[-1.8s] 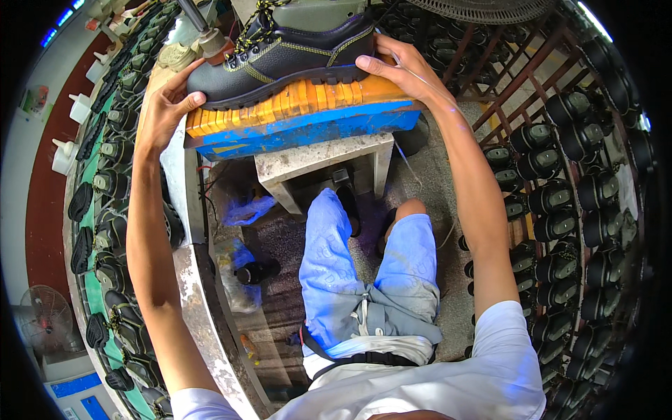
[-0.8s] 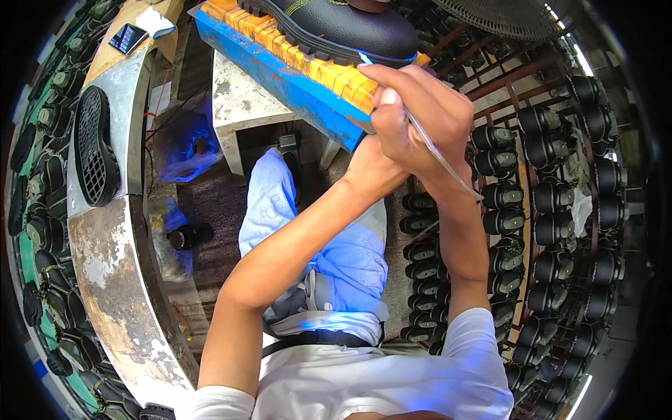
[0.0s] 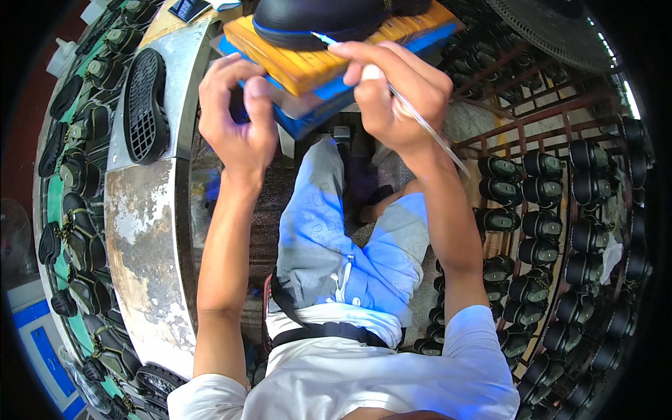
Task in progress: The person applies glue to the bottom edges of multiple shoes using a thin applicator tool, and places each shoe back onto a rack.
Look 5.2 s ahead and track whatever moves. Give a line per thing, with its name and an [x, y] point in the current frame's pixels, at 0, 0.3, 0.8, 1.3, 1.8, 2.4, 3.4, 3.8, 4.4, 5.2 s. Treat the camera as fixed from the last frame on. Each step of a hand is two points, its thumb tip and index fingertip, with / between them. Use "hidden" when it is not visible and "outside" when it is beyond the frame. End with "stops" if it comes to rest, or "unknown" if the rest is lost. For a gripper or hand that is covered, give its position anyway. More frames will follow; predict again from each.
black shoe upper on green last: [320, 15] outside outside [359, 5] outside outside outside outside [480, 261] [508, 174]
thin blue-tipped applicator with tube: [338, 46] [367, 17] [445, 48] [383, 50] [387, 15] [477, 57] [429, 56] hidden hidden hidden
orange and blue turntable block: [326, 68] [346, 47] [346, 48] [350, 71] [365, 45] [349, 51] [355, 49] [355, 49] [371, 56] [368, 56]
black rubber sole: [310, 40] [326, 14] [359, 13] [359, 40] [379, 14] [363, 28] [348, 9] [396, 11] outside outside
left hand: [262, 78]/[256, 67] [278, 46]/[229, 24] [267, 28]/outside [280, 96]/[283, 89] [239, 42]/[238, 32] [227, 15]/[233, 7] [360, 1]/outside unknown
right hand: [365, 66]/[345, 50] [381, 32]/[361, 17] [452, 69]/[441, 46] [407, 76]/[383, 50] [398, 33]/[386, 14] [493, 76]/[484, 57] [387, 32]/[421, 10] [452, 39]/[455, 11] [422, 277]/[426, 267] [485, 193]/[471, 187]

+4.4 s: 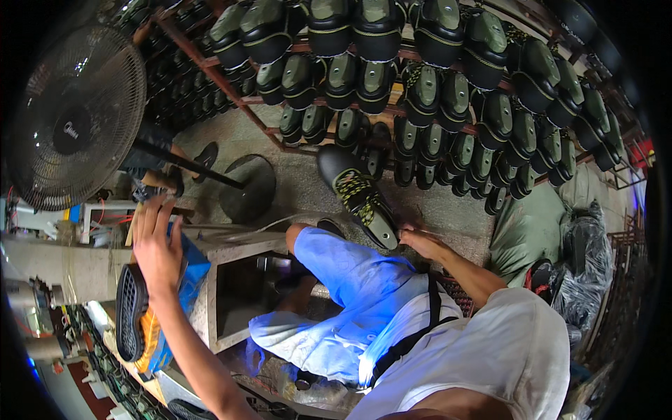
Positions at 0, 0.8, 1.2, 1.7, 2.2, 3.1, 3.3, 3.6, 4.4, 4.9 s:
black shoe upper on green last: [359, 196] [290, 121] [290, 121] hidden hidden hidden hidden hidden hidden hidden
black shoe upper on green last: [316, 122] [316, 122] [316, 149] [324, 197] hidden hidden hidden [115, 312] [113, 324] [111, 308]
orange and blue turntable block: [173, 294] [176, 291] [183, 256] hidden hidden hidden hidden [162, 315] stops
black rubber sole: [131, 312] [131, 312] hidden hidden hidden hidden hidden [140, 307] [142, 317] [140, 301]
left hand: [176, 221]/[169, 201] [184, 238]/[178, 223] [185, 230]/[179, 222] [235, 251]/[212, 201] unknown
right hand: [393, 233]/[387, 221] [322, 134]/[321, 143] [320, 169]/[320, 181] [328, 226]/[318, 207] [203, 253]/[194, 226] [178, 245]/[156, 210] [157, 286]/[129, 256] [151, 281]/[126, 253] [150, 266]/[131, 246] [151, 261]/[130, 241]

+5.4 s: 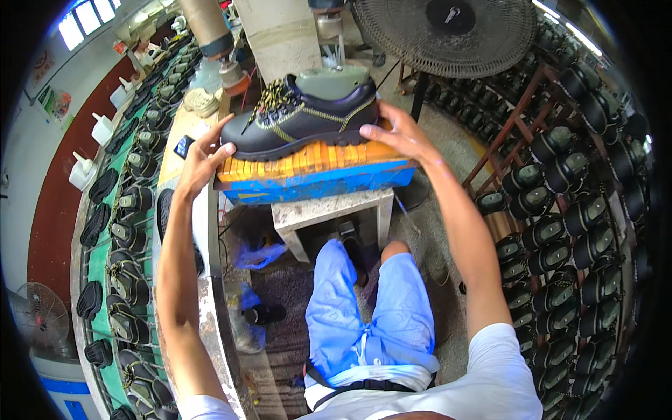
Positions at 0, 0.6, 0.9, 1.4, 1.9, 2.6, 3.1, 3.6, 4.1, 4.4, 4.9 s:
black shoe upper on green last: [302, 113] [303, 119] [291, 123] [307, 193] [348, 146] [267, 208] [290, 158] [335, 128] [288, 168] [306, 145] [316, 123]
thin blue-tipped applicator with tube: hidden [405, 140] [425, 124] [415, 180] [363, 188] [298, 201] [305, 158] [359, 166] [305, 185] [298, 160] [362, 146]
orange and blue turntable block: [315, 171] [315, 171] [310, 175] [326, 204] [338, 181] [295, 211] [304, 182] [312, 177] [303, 203] [308, 181] [328, 171]
black rubber sole: [304, 144] [305, 147] [299, 146] [319, 191] [343, 166] [287, 187] [294, 147] [327, 134] [310, 163] [325, 138] [325, 133]
left hand: [236, 147]/[232, 117] [230, 149]/[229, 120] [229, 157]/[223, 135] [353, 249]/[351, 226] [432, 231]/[436, 202] [276, 244]/[271, 236] [259, 193]/[215, 180] [242, 164]/[216, 150] [242, 224]/[244, 215] [229, 203]/[231, 188] [220, 187]/[226, 174]
right hand: [360, 133]/[358, 106] [360, 134]/[359, 112] [430, 125]/[417, 110] [432, 195]/[411, 181] [378, 199]/[363, 187] [324, 206]/[303, 199] [321, 167]/[305, 160] [377, 178]/[358, 167] [326, 193]/[306, 185] [311, 165]/[297, 159] [372, 157]/[362, 145]

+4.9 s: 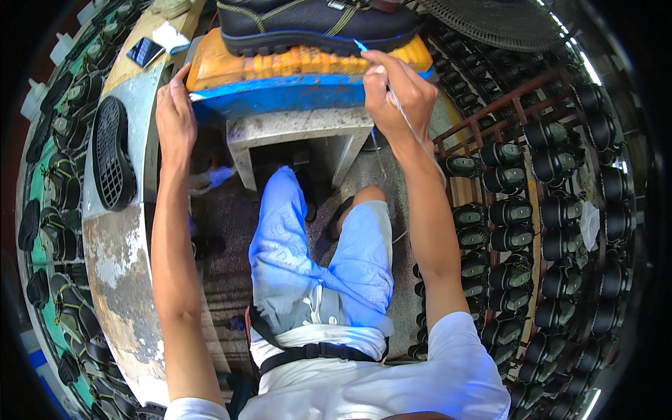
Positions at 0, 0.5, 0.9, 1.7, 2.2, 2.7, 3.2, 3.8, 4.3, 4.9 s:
black shoe upper on green last: [315, 21] [313, 12] [313, 15] outside [429, 192] [480, 185] stops
black shoe upper on green last: hidden hidden hidden [511, 180] [511, 180] [511, 180] [508, 178] [469, 207] [297, 73] [321, 4]
thin blue-tipped applicator with tube: [369, 54] [442, 68] [367, 39] hidden hidden hidden hidden hidden [464, 65] hidden
orange and blue turntable block: [310, 79] [298, 77] [304, 114] [304, 114] [311, 79] [315, 84] [292, 78] stops
black rubber sole: [313, 44] [294, 49] [277, 61] [310, 32] [303, 24] [303, 24] [303, 24] [303, 24] [303, 24] [303, 44]
left hand: [176, 79]/[187, 67] [171, 79]/[175, 63] [249, 100]/[228, 63] [373, 11]/outside [426, 94]/[452, 90] [417, 103]/[424, 92] [477, 125]/[483, 124] [424, 198]/[457, 183] [218, 84]/outside [249, 37]/outside
right hand: [376, 69]/[369, 53] [450, 85]/[431, 57] [323, 59]/[341, 47] [409, 56]/[397, 25] [405, 235]/[403, 213] [449, 191]/[437, 189] [504, 181]/[491, 173] [445, 248]/[431, 228] [429, 91]/[422, 55] [351, 59]/[360, 26]

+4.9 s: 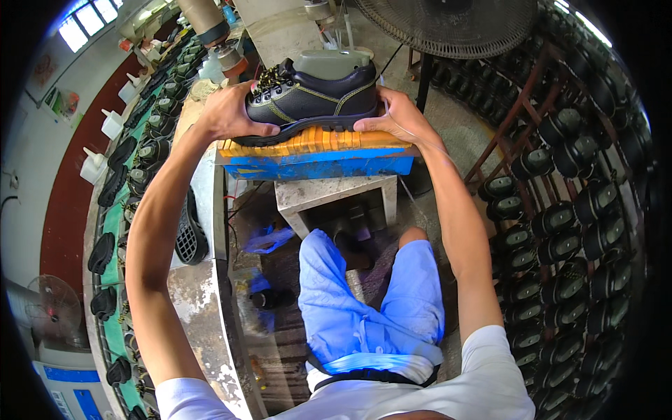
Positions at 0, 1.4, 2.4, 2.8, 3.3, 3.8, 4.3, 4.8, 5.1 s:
black shoe upper on green last: [313, 92] [299, 98] [298, 101] [284, 107] [302, 149] [323, 131] [267, 161] [296, 126] [336, 107]
thin blue-tipped applicator with tube: hidden hidden [404, 116] [403, 127] [367, 191] [366, 160] [296, 171] [322, 129] [366, 132]
orange and blue turntable block: [317, 153] [317, 153] [317, 153] [318, 153] [336, 178] [347, 162] [288, 185] [297, 165] [310, 163]
black rubber sole: [313, 127] [306, 129] [300, 129] [303, 130] [319, 164] [332, 145] [269, 178] [293, 137] [318, 125]
left hand: [271, 131]/[250, 91] [248, 130]/[244, 95] [235, 131]/[234, 104] [223, 155]/[215, 134] [388, 223]/[389, 193] [421, 211]/[427, 184] [276, 215]/[264, 206] [268, 168]/[221, 160] [246, 146]/[217, 135]
right hand: [354, 129]/[357, 93] [365, 122]/[366, 91] [357, 115]/[360, 90] [378, 103]/[383, 83] [392, 212]/[373, 196] [384, 173]/[366, 161] [320, 176]/[303, 172] [336, 138]/[323, 131] [379, 145]/[367, 135]

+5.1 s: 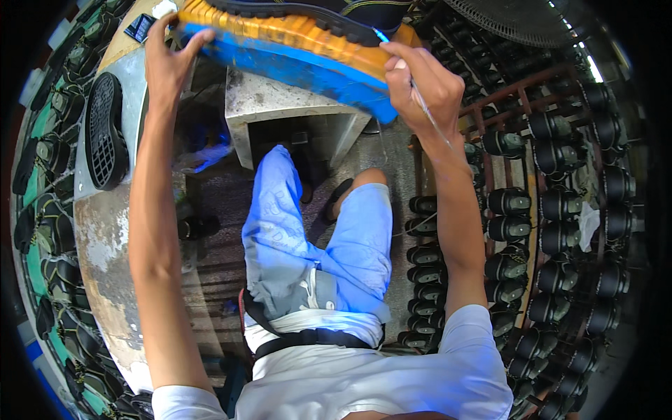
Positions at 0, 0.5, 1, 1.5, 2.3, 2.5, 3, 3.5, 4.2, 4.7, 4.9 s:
black shoe upper on green last: [341, 10] [288, 24] [317, 2] outside outside outside outside [470, 169] [508, 167] stops
black shoe upper on green last: [518, 232] [518, 232] [518, 232] [518, 232] [518, 232] [518, 232] [518, 232] [518, 232] [518, 232] [507, 232] [476, 243]
thin blue-tipped applicator with tube: [387, 43] [315, 51] [311, 14] [393, 35] [370, 20] [384, 22] hidden hidden hidden hidden hidden
orange and blue turntable block: [299, 58] [286, 86] [292, 50] [315, 50] [444, 118] [444, 118] [444, 118] [444, 118] [360, 67] [335, 58] [344, 57]
black rubber sole: [315, 21] [292, 49] [317, 18] [321, 19] [313, 26] [328, 35] [331, 6] [308, 4] stops
left hand: [208, 30]/[175, 13] [224, 111]/[228, 103] [192, 56]/[192, 48] [181, 37]/[193, 31] [239, 104]/[230, 78] [269, 2]/outside outside [465, 144]/[487, 154] [427, 85]/[434, 72] [433, 81]/[437, 71] [445, 109]/[463, 104]
right hand: [397, 63]/[388, 47] [341, 73]/[317, 55] [326, 25]/[312, 14] [402, 48]/[394, 33] [305, 51]/[340, 27] [300, 49]/[352, 30] [331, 28]/[365, 6] [425, 221]/[416, 182] [486, 196]/[459, 184] [493, 239]/[480, 229] [429, 263]/[425, 250]

